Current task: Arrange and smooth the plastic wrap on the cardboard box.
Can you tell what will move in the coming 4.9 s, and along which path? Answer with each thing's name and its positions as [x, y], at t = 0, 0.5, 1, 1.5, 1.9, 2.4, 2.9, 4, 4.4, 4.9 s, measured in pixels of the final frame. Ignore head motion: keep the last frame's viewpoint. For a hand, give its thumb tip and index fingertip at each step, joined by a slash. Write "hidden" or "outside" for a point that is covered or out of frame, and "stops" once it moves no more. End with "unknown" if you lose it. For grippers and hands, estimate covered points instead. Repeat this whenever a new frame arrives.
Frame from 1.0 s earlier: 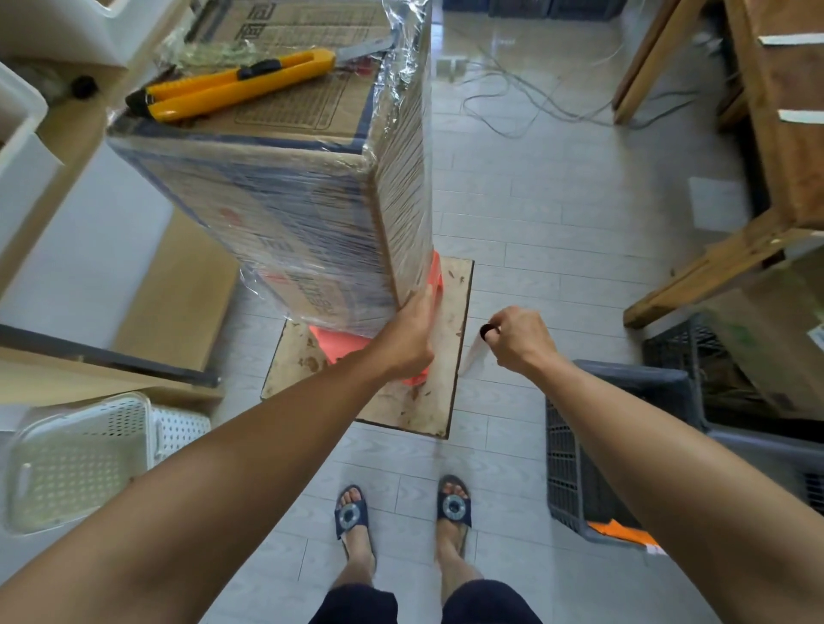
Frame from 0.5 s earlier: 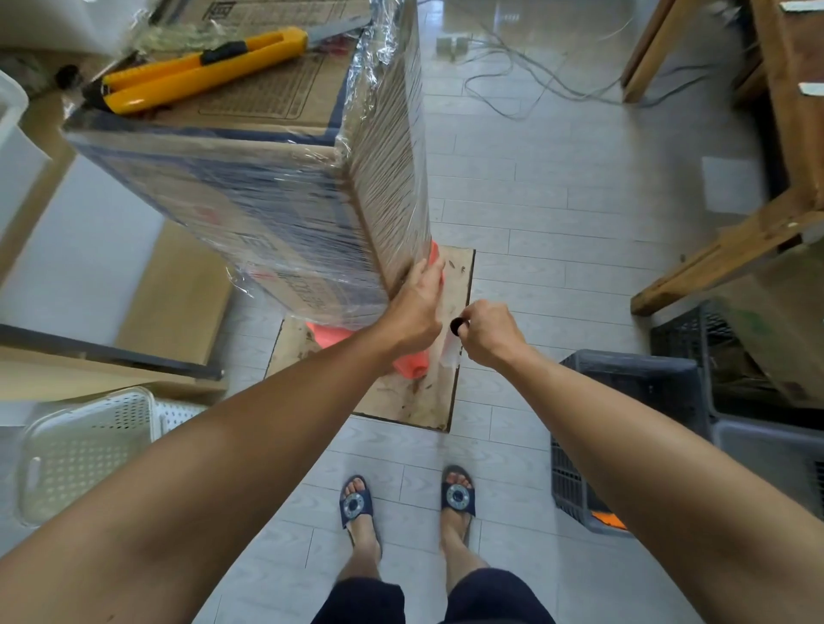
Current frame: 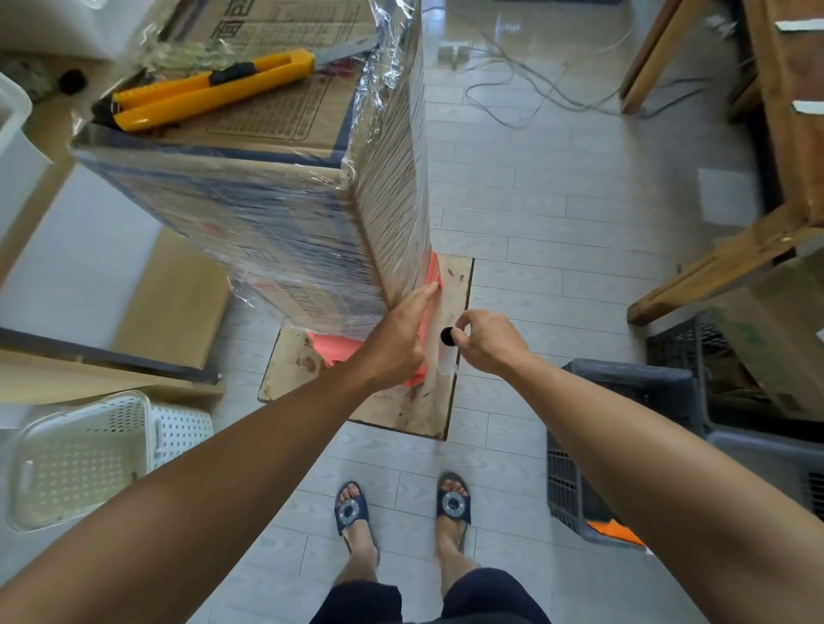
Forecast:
left hand: [407, 335]/[431, 283] [356, 352]/[372, 348] [304, 311]/[314, 324] [294, 322]/[304, 331] [313, 331]/[314, 335] [317, 333]/[318, 329] [323, 338]/[324, 331] [330, 329]/[334, 329] [327, 314]/[337, 312] [328, 314]/[330, 313]
right hand: [455, 326]/[459, 328] [430, 314]/[424, 301] [424, 314]/[418, 317] [399, 315]/[415, 276] [429, 311]/[415, 297] [395, 323]/[404, 316] [390, 336]/[406, 299] [402, 326]/[409, 316] [424, 303]/[426, 316] [393, 280]/[418, 269]

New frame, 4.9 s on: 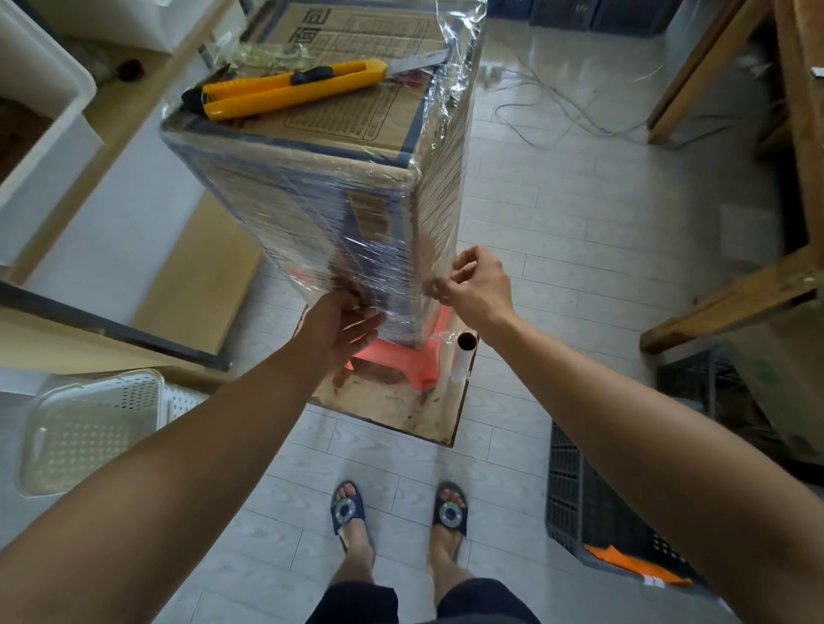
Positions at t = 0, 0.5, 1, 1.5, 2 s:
left hand: [359, 309]/[362, 308] [356, 306]/[361, 304] [313, 289]/[320, 294] [278, 260]/[306, 252] [269, 248]/[302, 259]
right hand: [424, 281]/[449, 274] [438, 278]/[414, 302] [453, 270]/[447, 282] [448, 251]/[415, 272] [461, 243]/[419, 273]

